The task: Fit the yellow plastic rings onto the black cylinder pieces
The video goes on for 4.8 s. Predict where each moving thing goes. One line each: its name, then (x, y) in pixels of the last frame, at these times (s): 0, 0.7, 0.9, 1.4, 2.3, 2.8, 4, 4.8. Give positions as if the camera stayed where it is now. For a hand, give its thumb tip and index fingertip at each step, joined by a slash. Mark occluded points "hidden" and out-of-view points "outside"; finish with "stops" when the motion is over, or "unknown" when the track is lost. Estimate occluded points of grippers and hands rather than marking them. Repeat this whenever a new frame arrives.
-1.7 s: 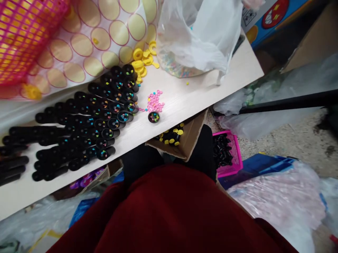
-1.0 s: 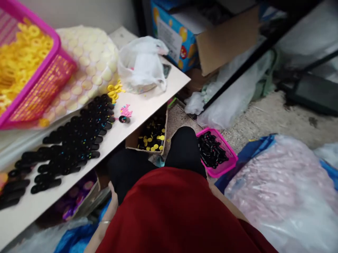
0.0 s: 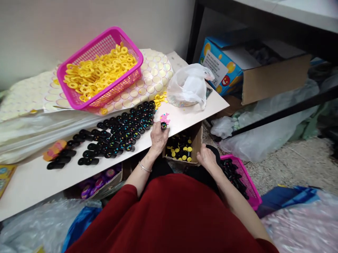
black cylinder piece with beads: (164, 126) (167, 128) (174, 126) (177, 125) (175, 125) stops
yellow plastic ring: hidden hidden hidden hidden hidden hidden (182, 113) (176, 123)
left hand: (168, 128)/(164, 124) (171, 131)/(169, 126) (177, 129)/(175, 125) (181, 128)/(179, 124) (180, 128)/(179, 125) (179, 129)/(178, 124) (181, 128)/(178, 123) (177, 127)/(178, 123)
right hand: (200, 152)/(200, 149) (172, 118)/(170, 122) (180, 119)/(178, 121) (183, 120)/(183, 123) (177, 124)/(175, 125) (171, 106)/(167, 106) (180, 115)/(181, 112) (177, 125)/(173, 124)

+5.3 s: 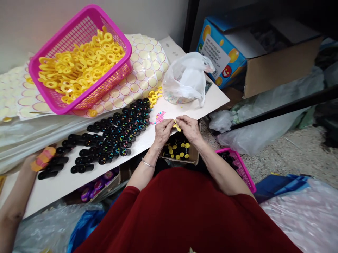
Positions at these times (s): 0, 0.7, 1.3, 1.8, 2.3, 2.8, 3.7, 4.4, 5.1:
black cylinder piece with beads: hidden hidden (174, 127) (175, 129) (180, 136) (181, 140) hidden hidden hidden
yellow plastic ring: (176, 126) (176, 127) (176, 124) (177, 126) (181, 133) (184, 142) hidden hidden hidden
left hand: (173, 121)/(176, 122) (174, 120)/(175, 120) (178, 129)/(175, 119) (181, 129)/(177, 126) (184, 135)/(184, 132) (182, 139)/(185, 134) (169, 128)/(168, 126) (174, 128)/(169, 122) (171, 128)/(169, 125)
right hand: (175, 120)/(174, 121) (175, 117)/(175, 123) (182, 131)/(180, 127) (180, 132)/(182, 132) (177, 139)/(177, 131) (178, 146)/(179, 137) (159, 102)/(153, 100) (176, 116)/(171, 117) (171, 122)/(170, 119)

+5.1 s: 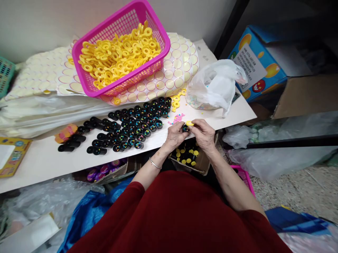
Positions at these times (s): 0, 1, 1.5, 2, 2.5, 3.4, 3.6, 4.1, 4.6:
left hand: (187, 131)/(186, 127) (190, 131)/(187, 130) (187, 132)/(185, 132) (189, 131)/(187, 129) (188, 132)/(187, 129) (184, 125)/(186, 124) (187, 125)/(188, 127) stops
right hand: (191, 125)/(190, 122) (189, 124)/(187, 126) (188, 128)/(187, 132) (193, 122)/(192, 123) (190, 123)/(191, 122) (186, 130)/(184, 128) (184, 130)/(183, 127) (187, 123)/(187, 125) (186, 121)/(187, 126)

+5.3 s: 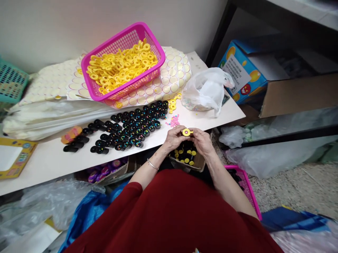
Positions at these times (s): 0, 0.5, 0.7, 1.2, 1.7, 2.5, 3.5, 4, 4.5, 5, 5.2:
black cylinder piece with beads: (186, 135) (191, 146) (194, 148) (186, 152) hidden hidden hidden hidden hidden hidden hidden
yellow plastic ring: (186, 132) (194, 144) (196, 145) (187, 150) hidden hidden hidden hidden hidden hidden hidden
left hand: (191, 137)/(187, 131) (197, 147)/(197, 145) (197, 148)/(196, 148) (171, 135)/(172, 130) (160, 127)/(163, 124) (178, 132)/(176, 126) (182, 132)/(181, 126) (179, 132)/(181, 128) (181, 131)/(181, 126) stops
right hand: (195, 129)/(189, 131) (195, 147)/(190, 136) (194, 149)/(191, 138) (184, 153)/(183, 146) (186, 159)/(185, 155) (181, 116)/(181, 118) (182, 124)/(180, 127) (180, 126)/(178, 130) (180, 127)/(178, 128) (179, 112)/(178, 114) (182, 113)/(179, 115)

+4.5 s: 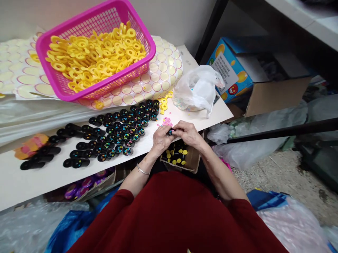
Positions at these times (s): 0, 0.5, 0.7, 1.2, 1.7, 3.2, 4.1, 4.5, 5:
black cylinder piece with beads: (171, 131) (172, 132) (172, 132) (172, 132) (171, 132) hidden (174, 136) (182, 144) (181, 148)
yellow plastic ring: hidden hidden hidden hidden (167, 103) (176, 135) (175, 133) (184, 142) (183, 146)
left hand: (174, 134)/(174, 129) (175, 135)/(173, 128) (175, 136)/(173, 129) (174, 136)/(173, 129) (175, 135)/(173, 129) (174, 127)/(174, 130) (180, 137)/(175, 130) (183, 143)/(186, 140) (180, 147)/(187, 142)
right hand: (173, 131)/(172, 132) (171, 113)/(169, 115) (173, 113)/(170, 115) (168, 108)/(167, 108) (166, 106)/(165, 103) (174, 126)/(172, 130) (182, 130)/(179, 132) (183, 146)/(181, 133) (182, 147)/(179, 141)

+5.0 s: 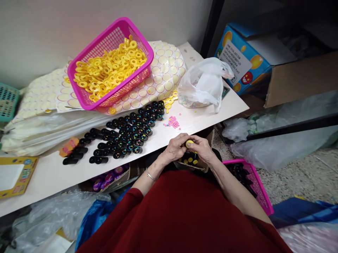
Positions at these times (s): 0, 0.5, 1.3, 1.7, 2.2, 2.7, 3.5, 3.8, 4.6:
black cylinder piece with beads: hidden hidden (163, 116) (179, 132) stops
yellow plastic ring: hidden hidden hidden hidden hidden hidden hidden (168, 105) (187, 112)
left hand: (186, 144)/(193, 139) (163, 117)/(160, 117) (164, 118)/(162, 114) (179, 135)/(180, 131) (183, 135)/(181, 129) (181, 133)/(182, 130) (183, 135)/(181, 129) stops
right hand: (188, 144)/(186, 139) (191, 148)/(190, 145) (183, 117)/(182, 119) (188, 119)/(187, 120) (187, 122)/(185, 124) (182, 129)/(180, 133) (176, 107)/(173, 107) (170, 108)/(166, 108) (187, 114)/(186, 117)

